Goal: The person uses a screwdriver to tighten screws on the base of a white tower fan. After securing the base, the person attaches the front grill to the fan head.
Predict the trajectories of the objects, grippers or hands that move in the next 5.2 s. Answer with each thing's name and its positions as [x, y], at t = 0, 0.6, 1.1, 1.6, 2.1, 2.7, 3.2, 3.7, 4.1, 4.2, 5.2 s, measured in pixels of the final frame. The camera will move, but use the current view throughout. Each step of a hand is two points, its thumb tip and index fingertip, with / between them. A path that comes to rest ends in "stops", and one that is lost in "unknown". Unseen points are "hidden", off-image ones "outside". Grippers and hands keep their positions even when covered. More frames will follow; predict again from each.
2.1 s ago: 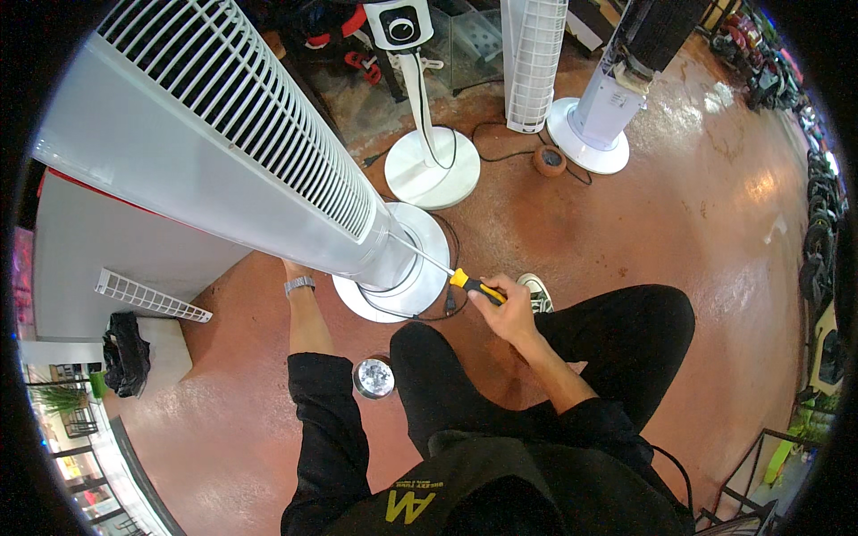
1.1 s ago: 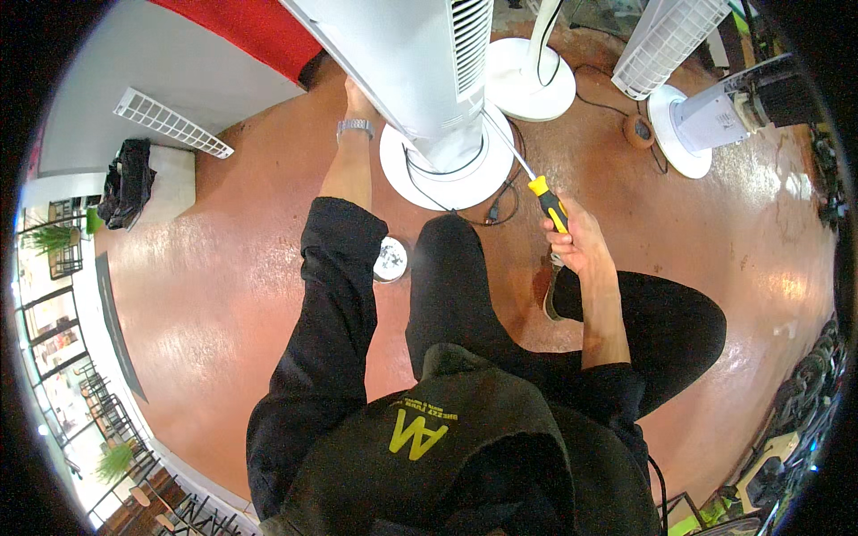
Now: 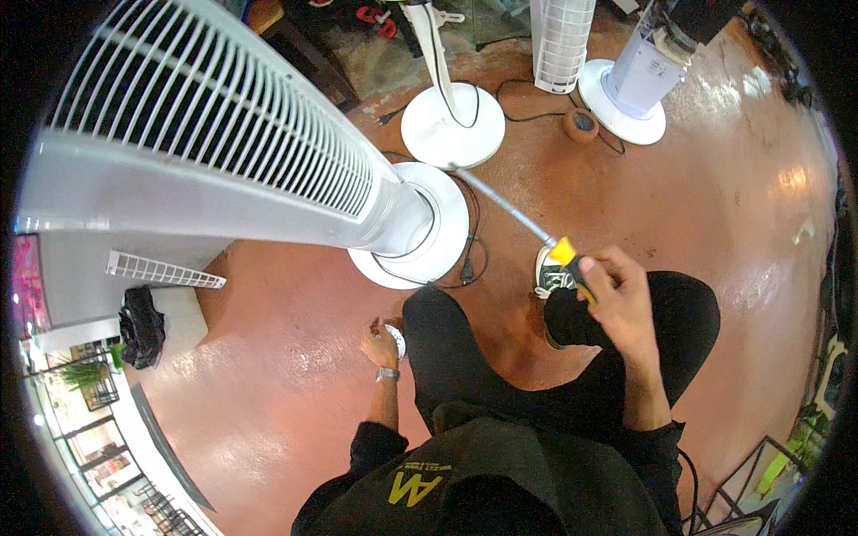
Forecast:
yellow and black screwdriver: [560, 251] [524, 280] [524, 288] [521, 287] [484, 256] [474, 237] [451, 219] [447, 213] stops
white tower fan: [241, 167] [241, 167] [241, 167] [241, 167] [241, 167] [241, 167] [241, 167] [222, 151] [209, 146] stops
small metal screw: hidden [407, 225] [403, 231] [404, 231] [409, 191] [387, 174] hidden hidden hidden hidden hidden
left hand: [381, 322]/[375, 317] [398, 226]/[407, 211] [398, 231]/[409, 220] [399, 234]/[410, 224] [404, 193]/[413, 185] [393, 185]/[394, 171] [409, 207]/[411, 191] [231, 221]/[244, 196] [247, 207]/[253, 186] [251, 209]/[254, 188] [261, 209]/[259, 190]
right hand: [586, 259]/[582, 268] [549, 287]/[543, 277] [550, 292]/[544, 291] [544, 295]/[540, 292] [496, 282]/[501, 258] [488, 266]/[488, 240] [468, 248]/[464, 219] [462, 234]/[464, 215] [457, 237]/[461, 222] [466, 232]/[476, 214] [471, 234]/[481, 216]

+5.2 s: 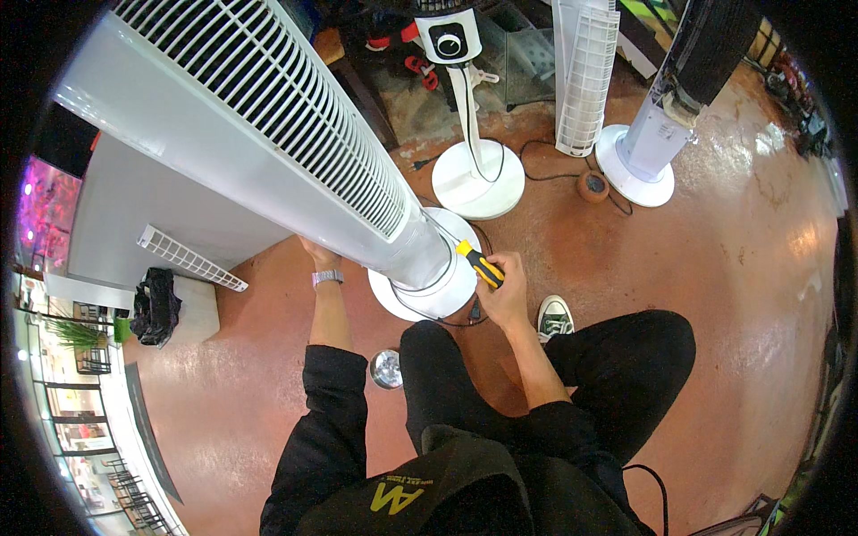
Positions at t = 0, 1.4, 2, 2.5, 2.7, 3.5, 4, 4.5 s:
white tower fan: [275, 154] [283, 130] [277, 137] [290, 136] [281, 132] [264, 142] [258, 147] [252, 144]

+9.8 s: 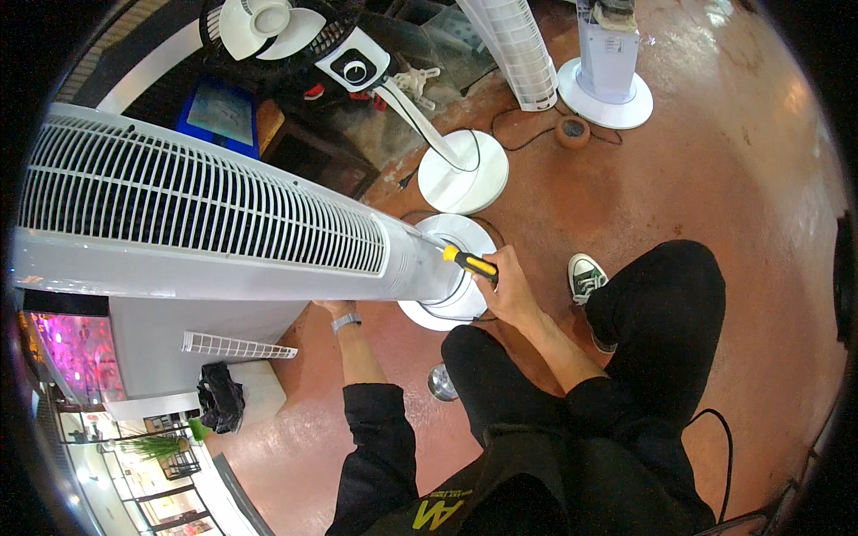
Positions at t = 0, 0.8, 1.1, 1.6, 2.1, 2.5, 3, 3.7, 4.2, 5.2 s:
yellow and black screwdriver: [452, 253] [450, 252] [450, 251] [453, 249] [463, 254] [545, 259] [530, 234] hidden hidden hidden
white tower fan: [237, 234] [236, 235] [239, 233] [260, 235] [271, 257] [122, 208] stops
curved white plastic grill: [239, 346] [239, 346] [239, 346] [239, 346] [239, 346] [239, 346] [239, 346] [239, 346] [237, 341] [114, 497]
left hand: [307, 278]/[313, 260] [304, 281]/[309, 261] [307, 278]/[310, 261] [308, 279]/[316, 261] [308, 271]/[303, 260] [345, 280]/[346, 270] [456, 432]/[444, 433] [332, 534]/[332, 533] outside unknown
right hand: [478, 276]/[487, 260] [472, 274]/[478, 253] [474, 257]/[477, 260] [466, 257]/[480, 256] [485, 244]/[488, 270] [548, 270]/[556, 270] [510, 257]/[517, 251] [321, 406]/[321, 375] [206, 341]/[194, 329] unknown

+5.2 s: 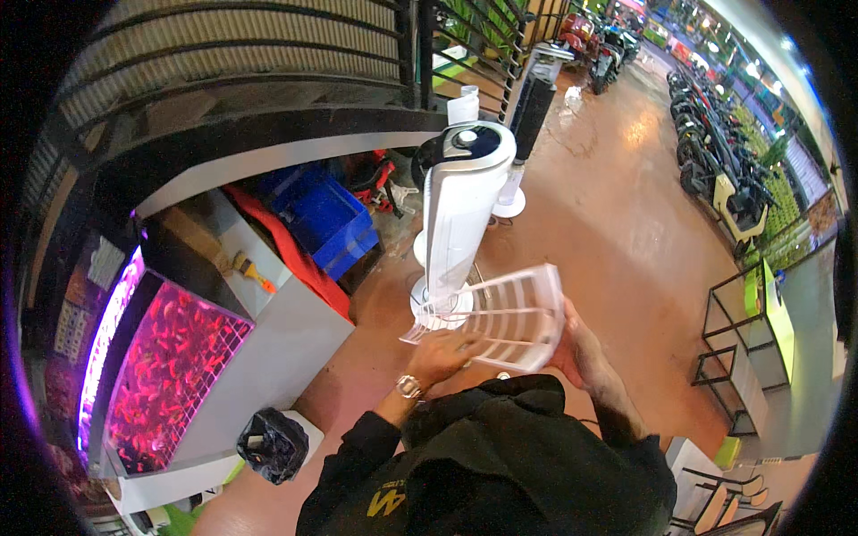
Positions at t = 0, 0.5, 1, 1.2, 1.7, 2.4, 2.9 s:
curved white plastic grill: [496, 319] [588, 257] [533, 248] [527, 246] [525, 241] [519, 232] [511, 237]
left hand: [471, 356]/[480, 342] [493, 170]/[487, 145] [489, 129]/[452, 121] stops
right hand: [562, 324]/[545, 287] [638, 238]/[628, 234] [574, 214]/[563, 213] [564, 210]/[554, 208] [557, 202]/[548, 202] [551, 192]/[542, 197] [541, 198]/[532, 201]

